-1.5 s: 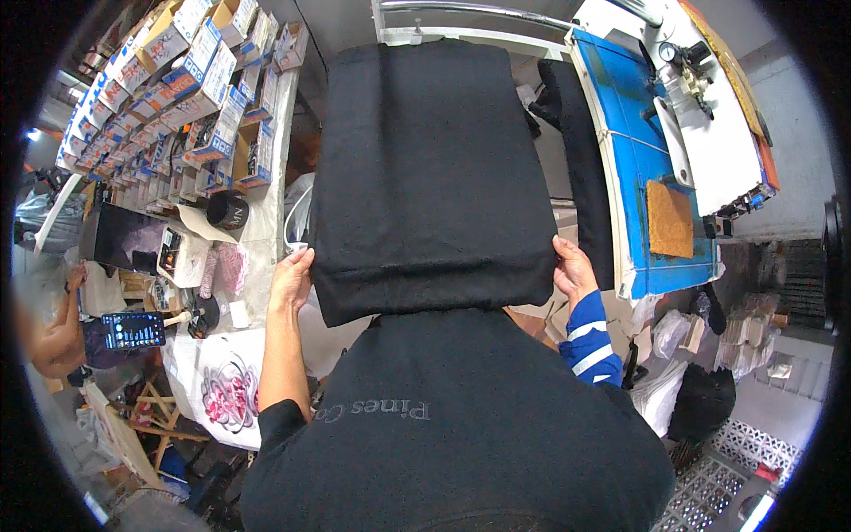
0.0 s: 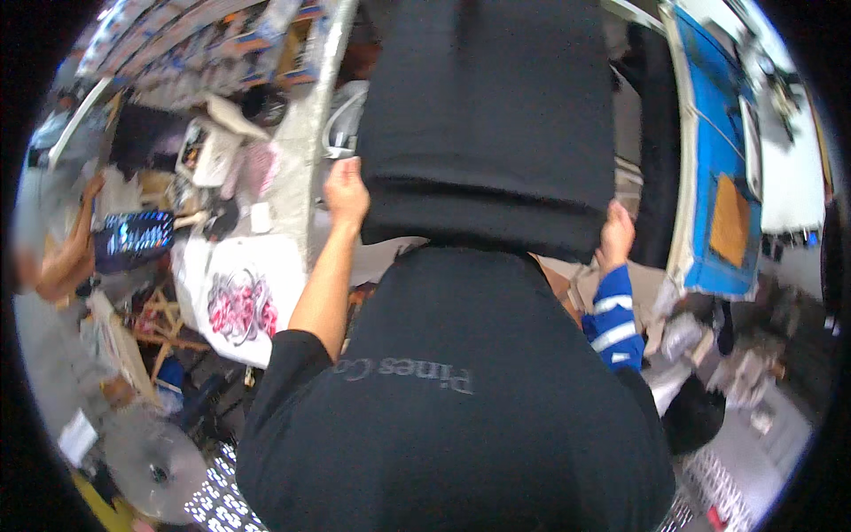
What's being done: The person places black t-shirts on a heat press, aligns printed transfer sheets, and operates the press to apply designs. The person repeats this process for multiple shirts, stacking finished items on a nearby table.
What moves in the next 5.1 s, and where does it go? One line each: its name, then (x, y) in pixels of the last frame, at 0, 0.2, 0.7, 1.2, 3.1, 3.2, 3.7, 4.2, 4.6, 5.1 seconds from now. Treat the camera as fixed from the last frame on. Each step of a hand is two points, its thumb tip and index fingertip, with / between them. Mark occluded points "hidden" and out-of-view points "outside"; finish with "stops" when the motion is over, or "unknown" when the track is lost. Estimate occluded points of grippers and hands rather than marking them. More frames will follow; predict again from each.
black t-shirt: (487, 106) (488, 113) (495, 103) (493, 86) (491, 85) (491, 85) (491, 82) (489, 80) (502, 68) (499, 70)
left hand: (353, 159)/(354, 161) (351, 157)/(355, 163) (356, 159)/(372, 164) (359, 62)/(397, 77) outside outside outside outside outside (473, 94)/(475, 57)
right hand: (614, 201)/(604, 197) (621, 203)/(611, 200) (586, 211)/(570, 206) (606, 75)/(576, 76) (619, 26)/(621, 40) (618, 27)/(621, 41) (616, 32)/(619, 46) (609, 28)/(612, 41) (537, 6)/outside (528, 98)/(542, 62)

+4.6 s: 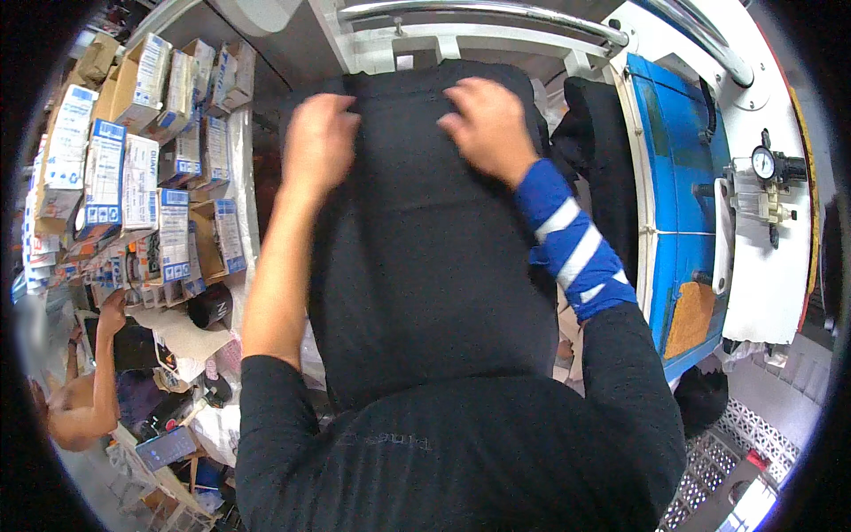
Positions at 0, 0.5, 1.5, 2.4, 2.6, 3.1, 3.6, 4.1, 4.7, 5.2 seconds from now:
black t-shirt: (425, 223) (422, 245) (423, 257) (423, 257) (425, 256) (420, 271) (432, 270) (420, 238) (417, 223) (412, 223)
left hand: (344, 117)/(339, 98) (401, 283)/(391, 241) (319, 355)/(319, 347) (322, 360)/(323, 344) (323, 361)/(324, 344) (315, 351)/(321, 343) (302, 355)/(310, 343) (319, 350)/(330, 348) (248, 158)/(263, 152) (264, 145)/(266, 149)
right hand: (452, 118)/(462, 95) (460, 266)/(469, 213) (552, 315)/(542, 306) (559, 317)/(549, 307) (561, 318)/(550, 309) (575, 314)/(565, 311) (565, 315)/(557, 313) (542, 318)/(530, 312) (558, 124)/(554, 124) (539, 107)/(540, 112)

